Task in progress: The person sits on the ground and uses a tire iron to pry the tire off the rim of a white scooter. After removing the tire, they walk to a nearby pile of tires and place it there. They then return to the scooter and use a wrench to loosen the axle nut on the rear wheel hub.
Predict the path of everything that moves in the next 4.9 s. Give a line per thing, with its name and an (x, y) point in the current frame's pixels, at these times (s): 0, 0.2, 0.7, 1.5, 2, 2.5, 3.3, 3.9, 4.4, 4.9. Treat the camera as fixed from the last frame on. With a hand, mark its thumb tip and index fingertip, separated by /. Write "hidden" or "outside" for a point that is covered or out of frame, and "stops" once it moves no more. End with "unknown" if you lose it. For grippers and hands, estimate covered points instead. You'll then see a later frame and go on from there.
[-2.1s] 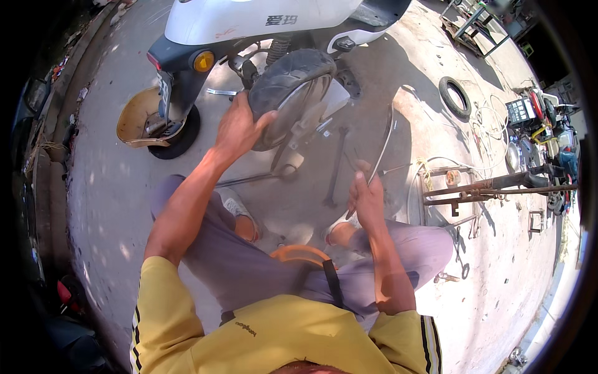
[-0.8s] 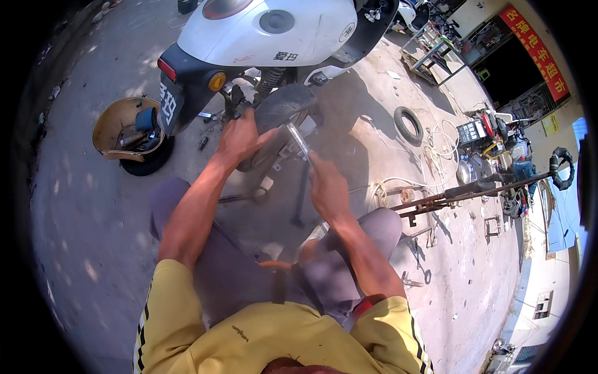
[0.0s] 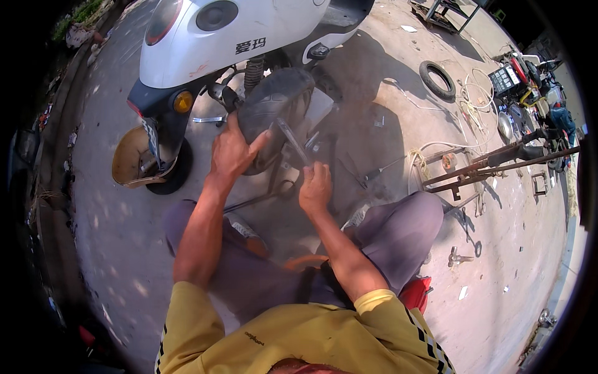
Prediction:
curved shiny tire iron: (297, 148) (292, 153) (271, 158) (283, 179) (327, 167) (319, 127) (300, 141) (299, 145) stops
left hand: (266, 133)/(234, 112) (268, 133)/(236, 112) (269, 131)/(235, 110) (271, 134)/(238, 109) (280, 112)/(249, 85) (271, 123)/(239, 103) stops
right hand: (306, 167)/(311, 169) (297, 177)/(303, 182) (264, 176)/(261, 185) (279, 212)/(272, 218) (342, 198)/(341, 185) (347, 149)/(338, 131) (312, 172)/(310, 150) (310, 171)/(310, 148) (297, 167)/(314, 151) (307, 178)/(315, 164)

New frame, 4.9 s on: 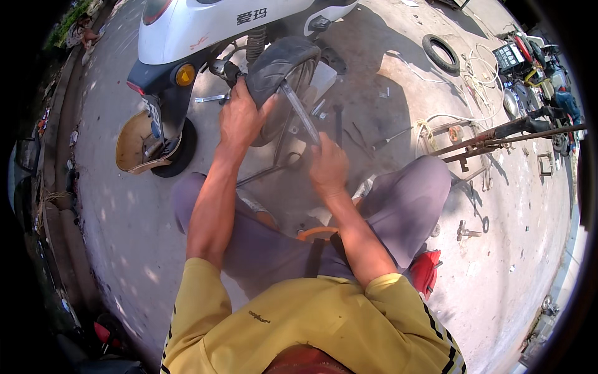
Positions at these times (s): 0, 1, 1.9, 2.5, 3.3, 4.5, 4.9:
black scooter tire: (278, 71) (288, 66) (283, 69) (271, 75) (267, 79) (262, 86) (263, 89)
curved shiny tire iron: (304, 118) (274, 125) (272, 127) (273, 125) (316, 112) (307, 127) (311, 127)
flat dark steel tire iron: (281, 140) (281, 140) (281, 140) (281, 140) (283, 120) (277, 150) (270, 147)
left hand: (274, 98)/(240, 79) (287, 81)/(257, 68) (283, 89)/(270, 49) (270, 126)/(232, 92) (276, 151)/(230, 112) (271, 153)/(231, 129) (273, 154)/(273, 159)
right hand: (313, 147)/(320, 133) (270, 137)/(271, 144) (260, 138)/(244, 152) (265, 139)/(248, 162) (290, 128)/(308, 124) (275, 140)/(290, 132) (282, 138)/(294, 135)

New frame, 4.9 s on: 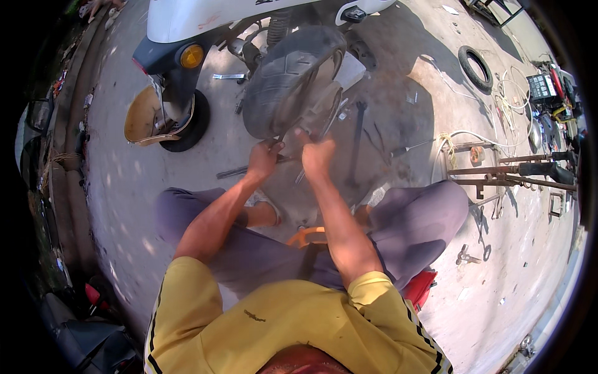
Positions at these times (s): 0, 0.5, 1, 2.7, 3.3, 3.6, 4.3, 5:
curved shiny tire iron: (329, 123) (328, 118) (333, 124) (417, 87) (408, 14) (392, 25) (402, 28) (402, 57)
flat dark steel tire iron: (283, 137) (294, 130) (299, 131) hidden hidden hidden hidden hidden
left hand: (286, 145)/(284, 150) (299, 146)/(298, 146) (303, 152)/(302, 134) (261, 60)/(256, 75) (253, 69)/(252, 87) (253, 72)/(250, 89) (248, 76)/(245, 89) (258, 71)/(256, 81)
right hand: (296, 131)/(310, 129) (294, 128)/(309, 126) (304, 129)/(310, 126) (412, 130)/(406, 105) (405, 68)/(390, 61) (405, 88)/(388, 78) (391, 75)/(371, 67) (387, 100)/(378, 92)

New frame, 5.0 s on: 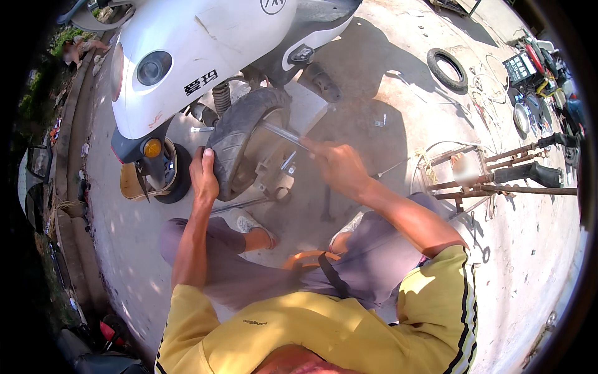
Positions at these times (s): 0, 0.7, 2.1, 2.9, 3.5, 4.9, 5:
black scooter tire: (241, 131) (231, 133) (232, 136) (230, 133) (229, 137) (241, 124) (243, 125)
curved shiny tire iron: (290, 137) (287, 145) (280, 123) (286, 127) (269, 177) hidden hidden
flat dark steel tire iron: hidden hidden (277, 213) (277, 213) (277, 213) (304, 232) (298, 228)
left hand: (206, 147)/(210, 150) (198, 155)/(203, 152) (190, 161)/(196, 155) (211, 178)/(195, 164) (232, 196)/(201, 175) (236, 163)/(204, 148) (237, 160)/(205, 146)
right hand: (319, 153)/(310, 146) (300, 160)/(296, 143) (290, 127)/(290, 122) (295, 129)/(294, 125) (327, 185)/(326, 184) (305, 242)/(302, 229) (304, 252)/(303, 232)

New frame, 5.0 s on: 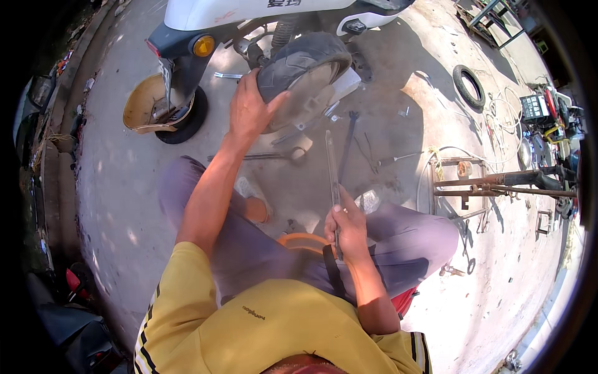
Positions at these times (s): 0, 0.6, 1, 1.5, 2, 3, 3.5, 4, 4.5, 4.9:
black scooter tire: (294, 67) (299, 66) (303, 63) (296, 65) (305, 62) (297, 68) (304, 64) stops
flat dark steel tire iron: (333, 178) (322, 106) (312, 83) (305, 99) (318, 105) (293, 157) (331, 125) (320, 88) (326, 100) (303, 122)
left hand: (285, 94)/(255, 71) (293, 87)/(267, 66) (298, 90)/(273, 69) (288, 87)/(263, 66) (292, 87)/(266, 69) (283, 103)/(257, 76) (290, 88)/(266, 64) (293, 89)/(269, 65) (295, 89)/(272, 66) (288, 95)/(263, 65)
right hand: (333, 205)/(333, 186) (347, 147)/(348, 119) (330, 101)/(330, 88) (319, 127)/(316, 109) (327, 142)/(325, 115) (295, 181)/(302, 165) (356, 166)/(354, 141) (359, 111)/(346, 102) (354, 139)/(343, 115) (301, 151)/(309, 134)

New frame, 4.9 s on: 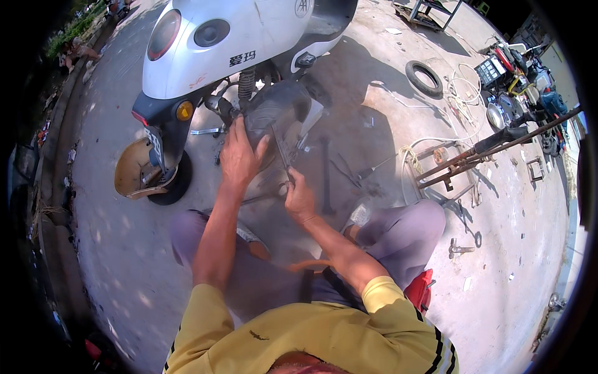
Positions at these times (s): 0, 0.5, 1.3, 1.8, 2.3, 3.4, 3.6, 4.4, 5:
black scooter tire: (274, 108) (270, 109) (274, 108) (269, 110) (264, 116) (264, 108) (274, 115) (258, 119) (262, 116)
flat dark steel tire iron: (283, 159) (302, 181) (288, 120) (297, 141) (264, 176) (285, 135) (292, 156) (289, 184) (280, 153)
left hand: (265, 138)/(238, 116) (265, 138)/(238, 122) (268, 134)/(243, 120) (263, 136)/(237, 121) (257, 159)/(229, 135) (264, 135)/(240, 112) (268, 145)/(242, 118) (257, 158)/(225, 134) (253, 150)/(231, 132)
right hand: (287, 184)/(290, 168) (310, 206)/(312, 189) (332, 125)/(317, 123) (320, 175)/(310, 154) (262, 202)/(270, 186) (327, 165)/(311, 149) (299, 183)/(301, 162) (307, 214)/(307, 196) (321, 192)/(310, 165)

